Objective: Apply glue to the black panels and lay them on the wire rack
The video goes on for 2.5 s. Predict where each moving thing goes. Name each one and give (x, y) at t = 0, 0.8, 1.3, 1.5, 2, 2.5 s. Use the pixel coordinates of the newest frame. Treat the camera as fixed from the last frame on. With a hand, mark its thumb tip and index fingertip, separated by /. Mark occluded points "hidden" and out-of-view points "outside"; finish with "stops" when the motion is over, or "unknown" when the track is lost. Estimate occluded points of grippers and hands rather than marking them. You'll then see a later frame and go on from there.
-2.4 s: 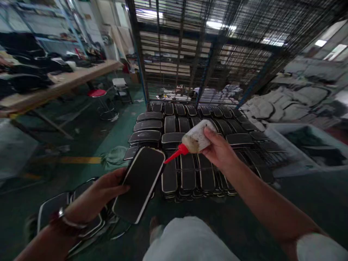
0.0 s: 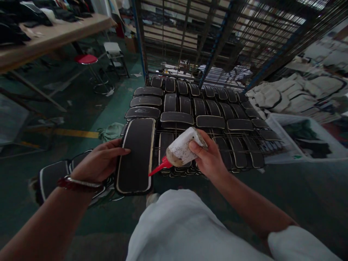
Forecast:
glue bottle with red nozzle: (183, 149) (175, 152) (171, 129) (173, 133) (188, 133) (213, 145)
black panel with white edging: (136, 156) (127, 147) (148, 158) (145, 160) (115, 161) hidden
left hand: (134, 154)/(137, 142) (123, 151)/(124, 137) (142, 160)/(143, 148) (138, 162)/(140, 149) (111, 168)/(109, 154) unknown
right hand: (189, 142)/(189, 134) (184, 142)/(181, 143) (174, 124)/(178, 120) (175, 127)/(178, 121) (192, 126)/(190, 128) (217, 143)/(212, 139)

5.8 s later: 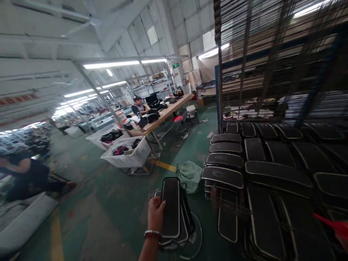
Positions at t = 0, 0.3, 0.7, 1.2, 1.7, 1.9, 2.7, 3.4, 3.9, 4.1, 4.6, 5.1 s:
black panel with white edging: hidden (208, 216) outside outside outside outside (318, 239) (310, 241) (288, 232) (277, 225) hidden hidden

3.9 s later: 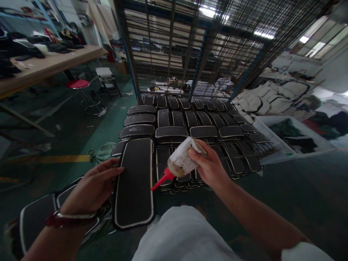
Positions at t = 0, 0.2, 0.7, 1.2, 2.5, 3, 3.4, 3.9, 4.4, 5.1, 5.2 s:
glue bottle with red nozzle: (183, 159) (182, 163) (190, 150) (185, 156) (160, 165) (170, 168) (193, 139) (195, 130) (196, 134) (186, 153) (185, 156)
black panel with white edging: (135, 183) (132, 180) hidden hidden (137, 154) (145, 173) (138, 181) (138, 188) (138, 188) (136, 190) (136, 190)
right hand: (188, 150)/(187, 145) (187, 155)/(186, 148) (197, 144)/(196, 140) (193, 149)/(192, 145) (170, 153)/(162, 154) (170, 154)/(166, 159) (199, 130)/(194, 133) (200, 124)/(200, 118) (201, 126)/(200, 127) (191, 146)/(190, 141) (191, 149)/(190, 143)

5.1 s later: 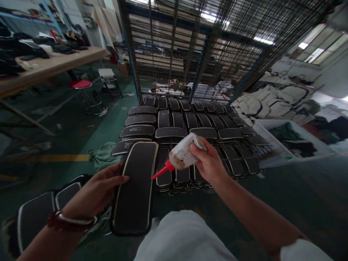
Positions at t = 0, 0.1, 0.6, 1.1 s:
glue bottle with red nozzle: (185, 152) (184, 155) (181, 170) (183, 164)
black panel with white edging: (135, 188) (135, 188) (132, 184) (127, 173)
left hand: (135, 180)/(137, 166) (135, 179)/(136, 165) (131, 175)/(133, 162) (119, 171)/(118, 162)
right hand: (190, 145)/(189, 140) (190, 148)/(189, 142) (186, 164)/(185, 152) (188, 158)/(189, 150)

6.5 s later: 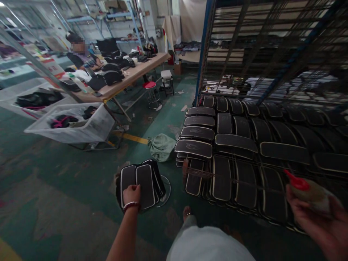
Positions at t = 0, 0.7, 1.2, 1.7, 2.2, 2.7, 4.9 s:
glue bottle with red nozzle: (311, 196) outside outside outside outside outside outside
black panel with white edging: (145, 186) (244, 202) (308, 257) (299, 241) (265, 211) (322, 203) (294, 234)
left hand: (140, 183)/(138, 184) (242, 200)/(229, 188) (308, 236)/(293, 219) (308, 227)/(293, 216) (268, 192)/(266, 189) (316, 177)/(306, 162) (289, 212)/(289, 198)
right hand: (320, 203)/(310, 203) outside unknown

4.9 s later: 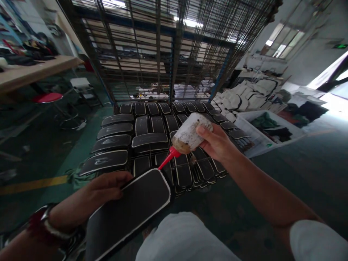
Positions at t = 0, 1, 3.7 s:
glue bottle with red nozzle: (190, 134) (188, 139) (188, 169)
right hand: (197, 128)/(192, 128) (192, 135)/(190, 126) (196, 172)/(197, 152)

